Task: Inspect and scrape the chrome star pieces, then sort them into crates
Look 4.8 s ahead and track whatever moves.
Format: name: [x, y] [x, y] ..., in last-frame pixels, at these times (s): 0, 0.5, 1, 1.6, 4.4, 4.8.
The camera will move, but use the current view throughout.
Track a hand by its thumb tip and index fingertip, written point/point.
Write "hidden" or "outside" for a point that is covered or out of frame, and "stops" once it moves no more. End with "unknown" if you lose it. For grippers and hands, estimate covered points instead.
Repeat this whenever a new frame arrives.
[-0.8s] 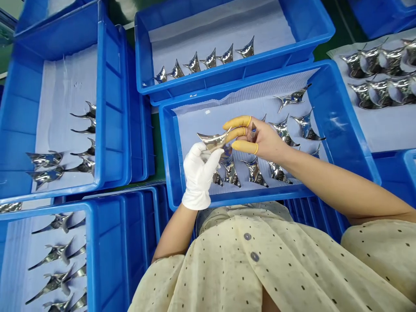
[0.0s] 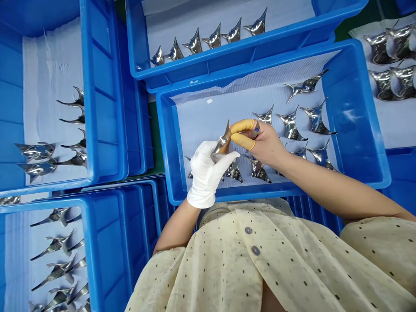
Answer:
chrome star piece: [223, 141] [219, 140] [228, 140] [241, 137] hidden [70, 68]
chrome star piece: [265, 117] [265, 117] hidden hidden [269, 130] [267, 130]
small metal scraper: [254, 132] [253, 141] [261, 131] [270, 119] hidden hidden
left hand: [239, 152]/[223, 149] [216, 140]/[218, 144] [210, 138]/[226, 140] [244, 159]/[232, 139] outside [227, 114]/[227, 114]
right hand: [226, 139]/[228, 136] [229, 149]/[229, 146] unknown

